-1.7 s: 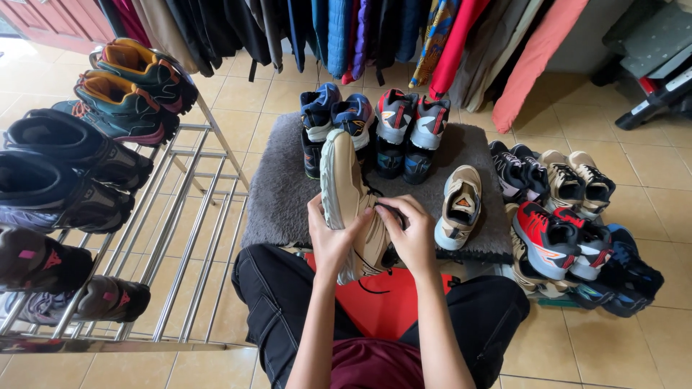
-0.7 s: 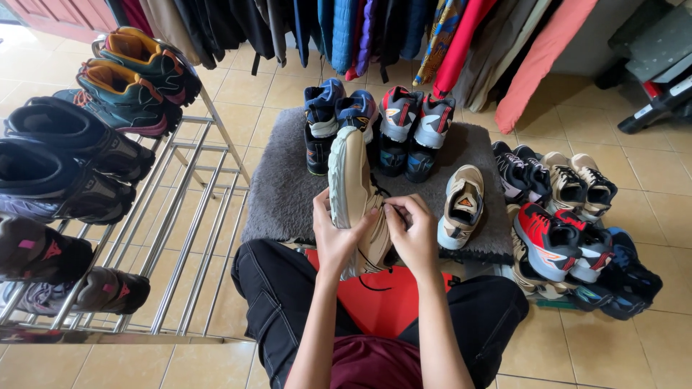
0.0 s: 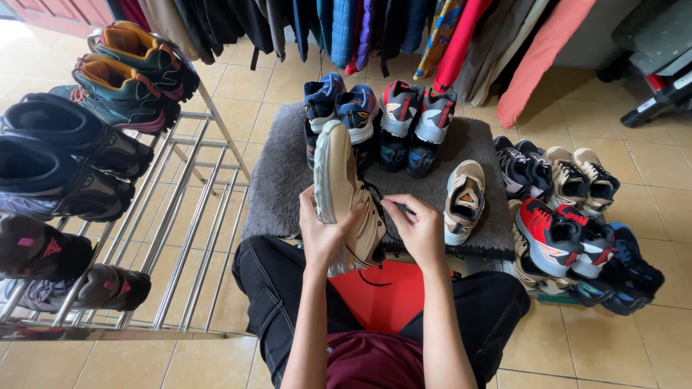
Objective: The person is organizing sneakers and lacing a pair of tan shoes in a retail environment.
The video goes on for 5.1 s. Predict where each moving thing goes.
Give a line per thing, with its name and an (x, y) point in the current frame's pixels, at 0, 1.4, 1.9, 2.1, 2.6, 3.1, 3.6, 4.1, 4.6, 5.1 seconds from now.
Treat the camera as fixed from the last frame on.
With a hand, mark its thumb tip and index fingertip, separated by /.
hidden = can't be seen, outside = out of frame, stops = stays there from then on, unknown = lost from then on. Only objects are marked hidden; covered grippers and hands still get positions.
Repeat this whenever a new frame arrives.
tan sneaker with pale blue sole: (347, 196) (358, 216) (355, 220) (351, 217) (349, 216) (347, 232) (347, 227) (346, 224) (341, 224) (341, 223)
black shoelace: (377, 198) (377, 200) (378, 202) (373, 198) (375, 199) (378, 218) (377, 204) stops
left hand: (364, 207)/(317, 182) (356, 200)/(347, 200) (362, 200)/(350, 201) (355, 192)/(347, 199) (355, 192)/(347, 199) (365, 216)/(344, 218) (351, 195)/(345, 205) (348, 193)/(345, 202) (338, 194)/(339, 203) (336, 195)/(339, 203)
right hand: (383, 203)/(383, 198) (388, 205)/(388, 206) (397, 198)/(393, 200) (383, 206)/(386, 202) (394, 200)/(392, 202) (397, 223)/(397, 222) (400, 212)/(394, 214) (382, 218)/(379, 217) (403, 210)/(403, 201) (401, 201)/(402, 204)

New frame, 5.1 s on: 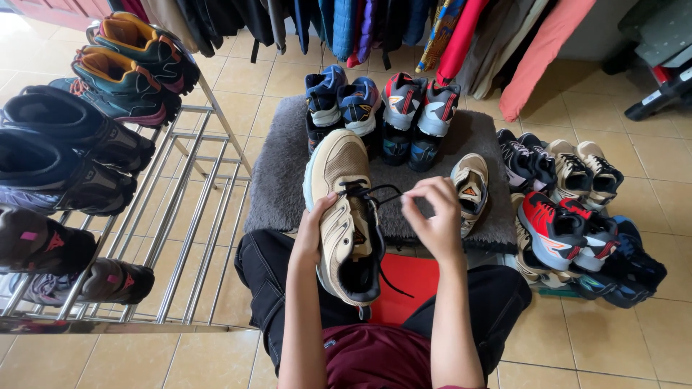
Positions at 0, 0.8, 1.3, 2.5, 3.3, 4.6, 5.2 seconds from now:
tan sneaker with pale blue sole: (344, 216) (346, 214) (350, 216) (351, 210) (350, 208) (347, 199) (357, 207)
black shoelace: (376, 197) (370, 195) (378, 202) (375, 192) (377, 187) (367, 182) (380, 191)
left hand: (339, 189)/(342, 196) (345, 186)/(343, 191) (350, 189)/(346, 194) (351, 186)/(346, 188) (350, 188)/(343, 184) (348, 183)/(336, 185) (356, 190)/(347, 190)
right hand: (405, 194)/(405, 197) (387, 200)/(389, 211) (410, 193)/(399, 207) (387, 200)/(387, 202) (399, 193)/(395, 195) (387, 201)/(382, 201) (414, 187)/(410, 192)

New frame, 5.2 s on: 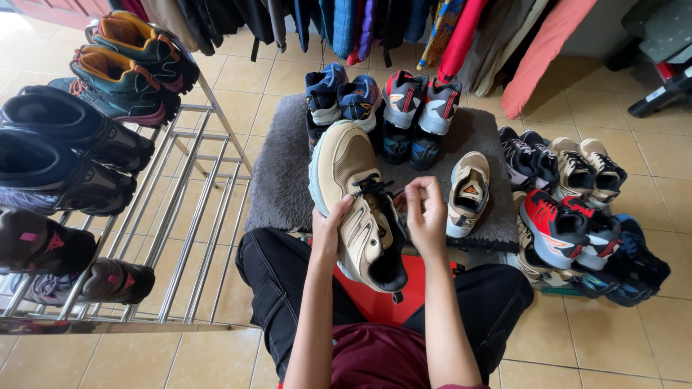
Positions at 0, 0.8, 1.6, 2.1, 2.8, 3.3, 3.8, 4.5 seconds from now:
tan sneaker with pale blue sole: (356, 205) (361, 210) (335, 196) (327, 194) (354, 211) (365, 222) (363, 216) (356, 208)
black shoelace: (379, 189) (386, 195) (363, 187) (375, 202) (373, 200) (387, 215) (391, 213) (383, 199)
left hand: (355, 188)/(346, 188) (363, 197)/(353, 191) (328, 180)/(320, 179) (306, 183)/(320, 183) (358, 193)/(346, 184) (380, 198)/(366, 192) (376, 201)/(359, 181) (365, 198)/(338, 184)
right hand: (414, 185)/(409, 190) (419, 181)/(417, 183) (396, 196)/(390, 198) (405, 207)/(403, 203) (375, 206)/(371, 198) (372, 218)/(392, 221) (396, 209)/(409, 220) (405, 200)/(410, 214)

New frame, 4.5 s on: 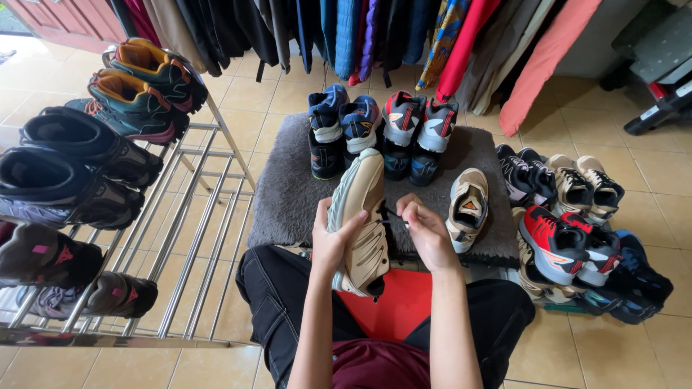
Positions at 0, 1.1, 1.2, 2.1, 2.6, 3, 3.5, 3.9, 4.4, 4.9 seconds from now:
black shoelace: (387, 214) (384, 204) (384, 204) (391, 201) (378, 201) (377, 196) (379, 201) (384, 200) (370, 199) (376, 203)
left hand: (370, 213)/(344, 200) (361, 208)/(328, 200) (361, 207)/(326, 200) (359, 208)/(327, 201) (367, 204)/(334, 200) (356, 201)/(322, 198) (369, 205)/(334, 198) (365, 203)/(331, 199) (353, 201)/(324, 199) (359, 204)/(326, 198)
right hand: (408, 216)/(413, 229) (412, 200)/(415, 204) (395, 207)/(395, 197) (432, 197)/(431, 199) (377, 210)/(374, 205) (403, 205)/(402, 206) (376, 211)/(377, 203) (401, 202)/(400, 206) (380, 209)/(383, 201) (384, 208)/(384, 208)

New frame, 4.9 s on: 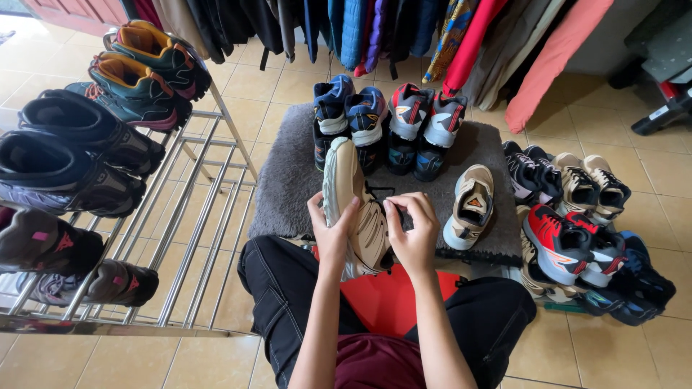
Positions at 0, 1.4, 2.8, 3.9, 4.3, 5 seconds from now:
left hand: (361, 197)/(328, 191) (372, 199)/(337, 185) (362, 201)/(336, 186) (368, 204)/(341, 189) (363, 199)/(342, 189) (351, 193)/(349, 193)
right hand: (387, 201)/(387, 202) (393, 212)/(387, 203) (389, 209)/(387, 202) (380, 204)/(381, 204) (403, 201)/(396, 204) (392, 203)/(390, 199)

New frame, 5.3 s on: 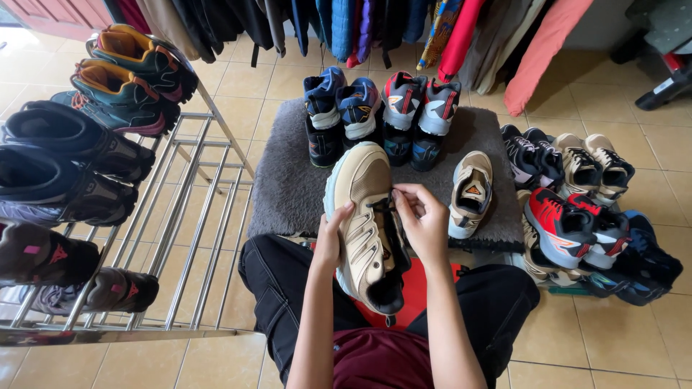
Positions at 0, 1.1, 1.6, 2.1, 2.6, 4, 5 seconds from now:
tan sneaker with pale blue sole: (364, 227) (360, 227) (358, 226) (358, 228) (364, 234) (337, 220) (345, 223)
left hand: (350, 203)/(343, 209) (355, 188)/(357, 197) (355, 190)/(354, 198) (343, 188)/(351, 202) (367, 196)/(340, 190) (341, 196)/(316, 189) (346, 198)/(326, 187)
right hand: (396, 193)/(395, 187) (388, 198)/(389, 197) (405, 193)/(403, 194) (393, 195)/(393, 196) (391, 190)/(395, 191) (404, 204)/(404, 209) (396, 194)/(395, 195)

